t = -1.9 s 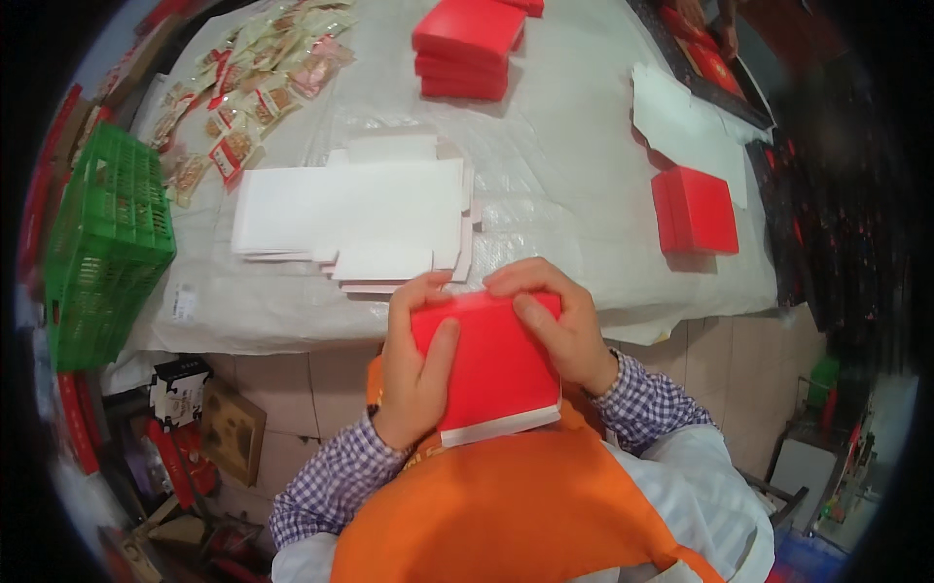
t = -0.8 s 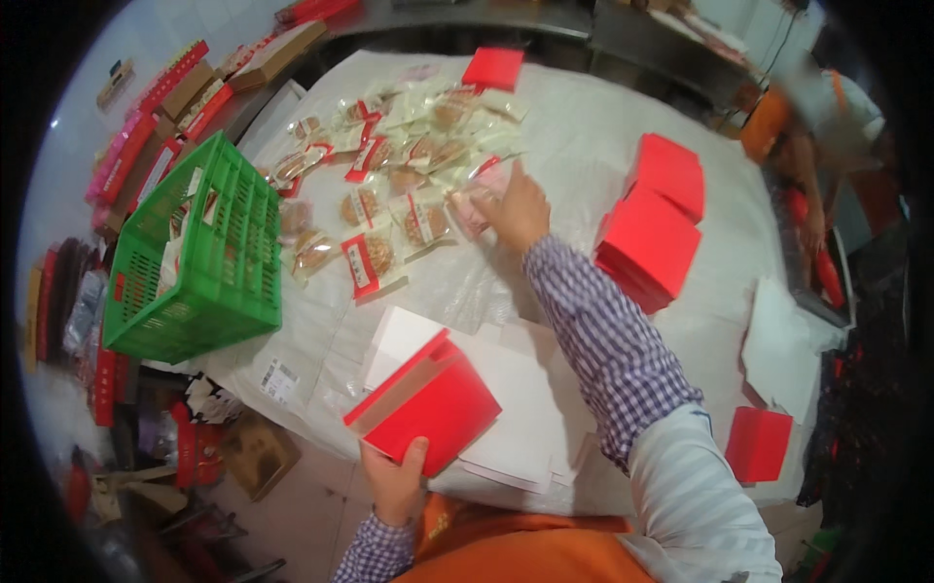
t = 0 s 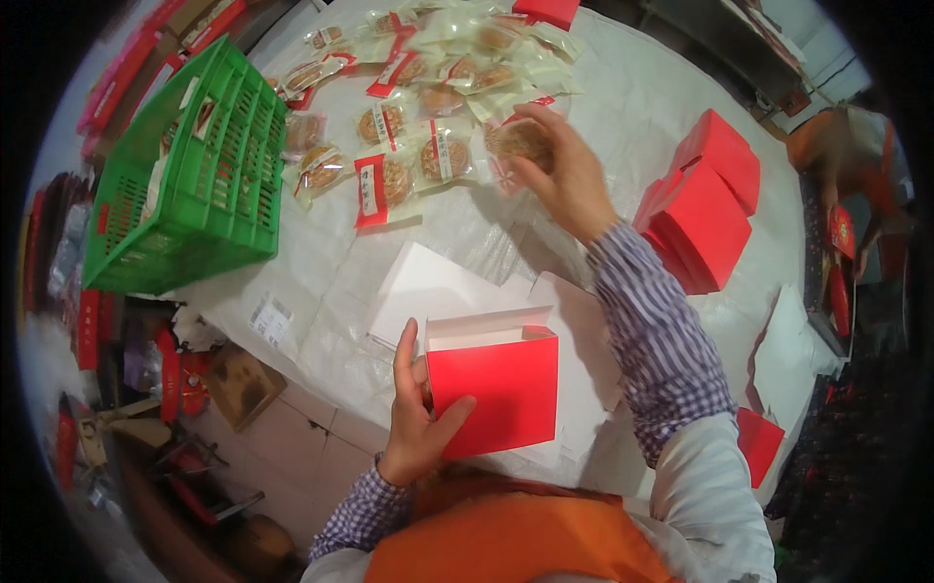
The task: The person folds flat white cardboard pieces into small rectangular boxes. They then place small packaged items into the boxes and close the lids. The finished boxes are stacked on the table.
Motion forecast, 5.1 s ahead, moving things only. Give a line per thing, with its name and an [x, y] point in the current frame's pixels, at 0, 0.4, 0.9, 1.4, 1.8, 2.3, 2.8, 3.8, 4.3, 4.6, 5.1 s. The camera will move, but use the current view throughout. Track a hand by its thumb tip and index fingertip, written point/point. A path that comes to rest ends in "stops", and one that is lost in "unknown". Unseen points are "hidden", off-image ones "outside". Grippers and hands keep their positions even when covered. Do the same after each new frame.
red cardboard box: [492, 391] [529, 471] [556, 572] outside outside outside outside outside outside stops
pastry in a pink wrapper: [521, 147] [613, 374] [591, 480] [611, 531] outside outside [561, 565] hidden hidden hidden hidden
left hand: [470, 400]/[407, 324] [496, 473]/[470, 375] [515, 565]/[540, 540] outside/[495, 566] outside/[509, 562] outside/[500, 558] outside/[514, 563] outside/[505, 572] outside/[544, 561] [507, 566]/[543, 551] [507, 572]/[544, 553]
right hand: [510, 173]/[517, 127] [581, 457]/[611, 417] [582, 526]/[598, 499] [594, 573]/[614, 540] outside outside [616, 566]/[597, 542] [611, 570]/[599, 546] [610, 559]/[590, 543] stops

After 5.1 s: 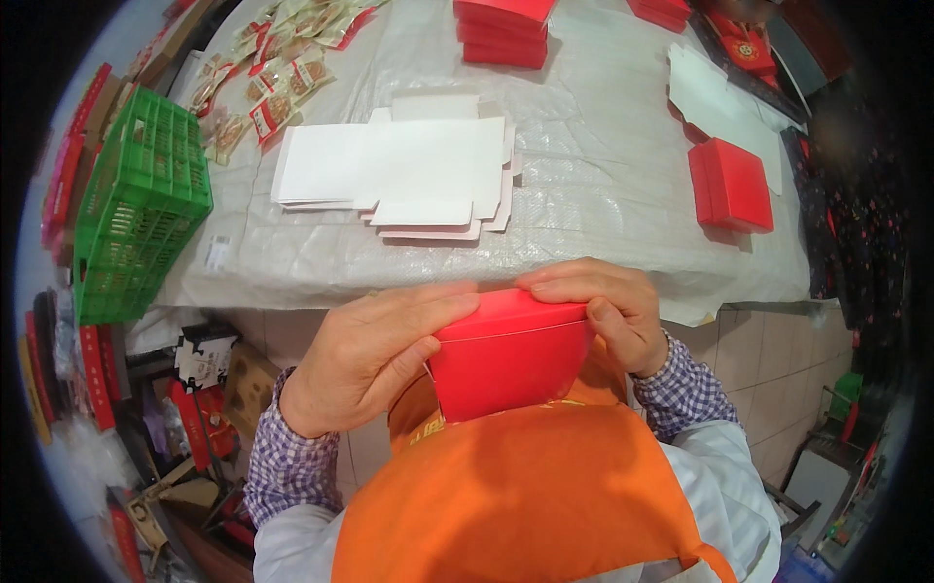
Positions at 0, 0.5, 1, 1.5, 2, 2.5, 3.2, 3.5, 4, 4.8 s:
red cardboard box: [511, 357] [510, 353] [511, 350] [507, 344] [509, 250] [627, 55] [685, 18] [685, 18] [685, 18] [606, 15]
short stack of red boxes: [731, 187] [731, 187] [731, 187] [731, 187] [731, 187] [731, 187] [720, 186] [706, 168] [638, 34] outside
tall stack of red boxes: [504, 28] [504, 28] [504, 28] [504, 28] [504, 28] [504, 28] [504, 28] [504, 28] [504, 28] outside
left hand: [424, 338]/[465, 298] [439, 355]/[483, 303] [486, 351]/[486, 292] [447, 327]/[453, 297] [447, 215]/[423, 160] [436, 240]/[431, 204] [686, 207]/[668, 187] [689, 215]/[662, 172] [619, 66]/[593, 41] outside/[512, 11]
right hand: [583, 302]/[537, 289] [591, 304]/[544, 293] [574, 318]/[539, 302] [544, 315]/[535, 254] [528, 235]/[549, 171] [632, 67]/[658, 61] [741, 210]/[725, 212] [719, 198]/[720, 177] [654, 57]/[644, 61] [612, 32]/[591, 35]

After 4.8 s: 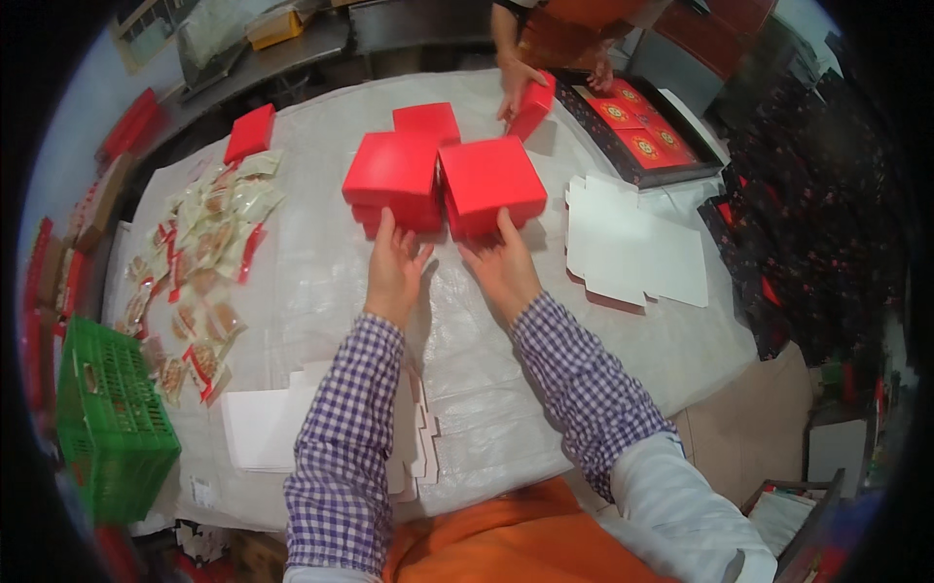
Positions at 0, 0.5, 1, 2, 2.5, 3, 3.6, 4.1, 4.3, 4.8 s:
red cardboard box: [489, 224] [479, 184] stops
short stack of red boxes: [492, 184] [465, 155] stops
red and white folding box blank: [314, 426] [314, 426] [314, 426] [314, 426] [311, 431] [316, 479] [383, 445] [429, 396] [444, 422] [470, 518]
left hand: [384, 207]/[398, 204] [331, 362]/[329, 307] [381, 492]/[348, 448] [381, 482]/[351, 448] [374, 483]/[342, 447] [350, 539]/[274, 538] [471, 468]/[473, 456] [331, 502]/[303, 477] [374, 499]/[337, 482] [489, 560]/[497, 539]
right hand: [504, 207]/[485, 205] [474, 354]/[462, 334] [432, 404]/[425, 402] [434, 398]/[407, 388] [412, 403]/[402, 397] [406, 465]/[394, 470] [493, 371]/[479, 344] [507, 336]/[493, 317] [506, 346]/[490, 332] [497, 455]/[444, 444]

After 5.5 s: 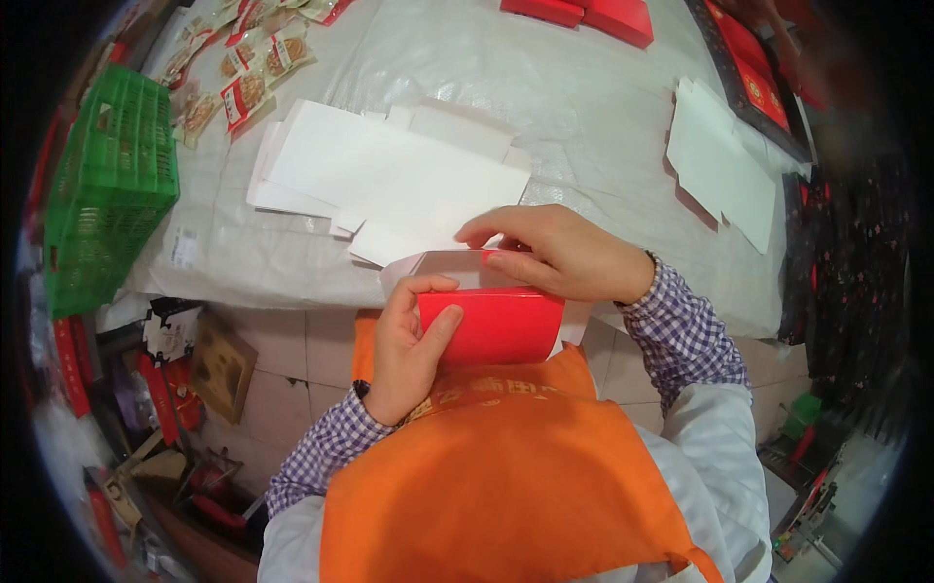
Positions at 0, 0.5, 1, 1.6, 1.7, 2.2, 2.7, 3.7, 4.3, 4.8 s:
red and white folding box blank: [489, 313] [483, 313] [477, 312] [478, 312] [480, 311] [478, 310] [471, 312] [463, 318] [457, 319] [455, 322]
left hand: [456, 317]/[451, 289] [461, 319]/[452, 289] [460, 317]/[449, 287] [456, 309]/[463, 301] [454, 307]/[467, 307] [443, 302]/[469, 299] [437, 299]/[467, 299] [425, 300]/[458, 296] [418, 299]/[451, 291] [415, 301]/[450, 295]
right hand: [497, 261]/[471, 236] [510, 280]/[502, 266] [495, 277]/[488, 263] [494, 272]/[495, 266] [494, 271]/[495, 268] [490, 271]/[493, 272] [503, 288]/[485, 276] [495, 290]/[495, 281] [476, 282]/[485, 273] [492, 293]/[481, 286]

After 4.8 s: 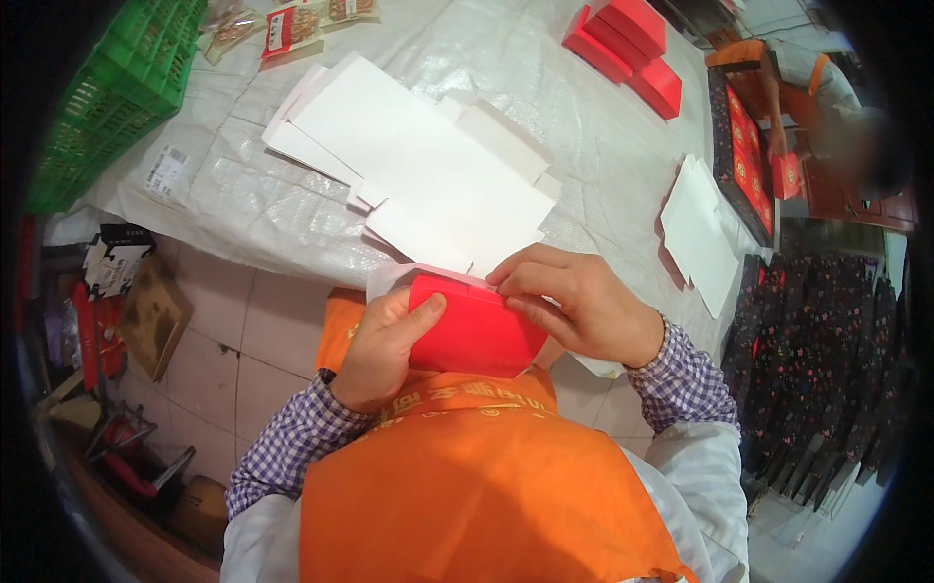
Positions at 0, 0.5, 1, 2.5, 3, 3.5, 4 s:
red and white folding box blank: [474, 324] [473, 324] [484, 326] [469, 323] [467, 346] [472, 374] [468, 386]
left hand: [436, 294]/[466, 296] [434, 294]/[463, 295] [456, 285]/[475, 284] [397, 261]/[399, 213] [401, 279]/[419, 247] [403, 307]/[412, 314] [407, 317]/[396, 313]
right hand: [519, 303]/[511, 295] [519, 306]/[492, 291] [509, 300]/[471, 273] [531, 293]/[526, 246] [530, 315]/[526, 270] [544, 327]/[523, 323] [537, 326]/[522, 311]

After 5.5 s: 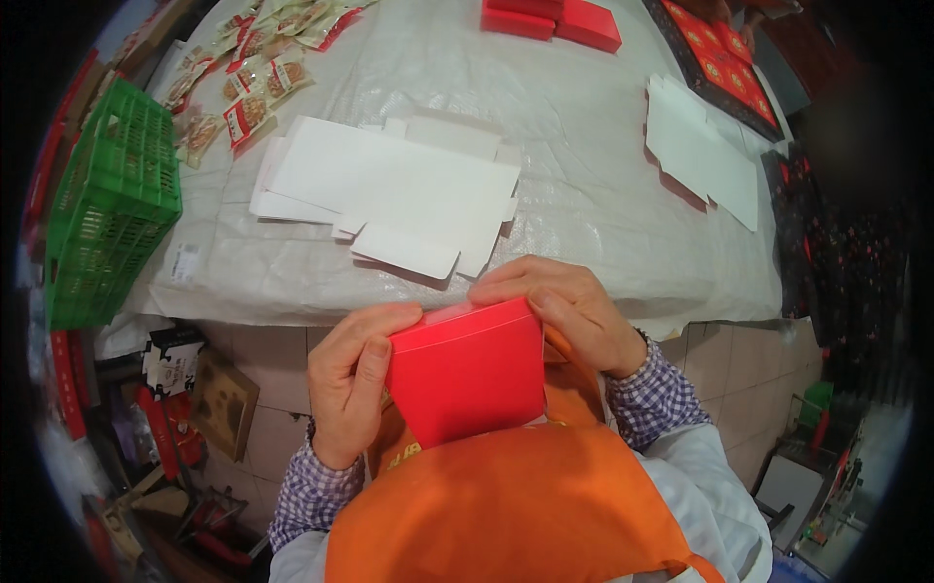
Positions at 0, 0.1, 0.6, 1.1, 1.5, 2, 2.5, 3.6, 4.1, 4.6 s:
red and white folding box blank: [467, 372] [469, 369] [467, 370] [467, 375] [476, 369] [479, 372] [477, 370] [449, 251] [450, 327] [478, 337]
left hand: [385, 333]/[409, 315] [390, 336]/[415, 315] [401, 352]/[415, 321] [406, 352]/[408, 314] [414, 345]/[412, 304] [416, 345]/[426, 316] [424, 345]/[414, 306] [402, 316]/[375, 267] [406, 319]/[345, 267] [443, 347]/[380, 277]
right hand: [535, 293]/[486, 293] [540, 297]/[488, 288] [533, 317]/[496, 292] [529, 316]/[497, 297] [511, 302]/[476, 298] [512, 314]/[486, 307] [515, 320]/[496, 295] [521, 276]/[539, 201] [520, 284]/[507, 243] [528, 274]/[493, 268]

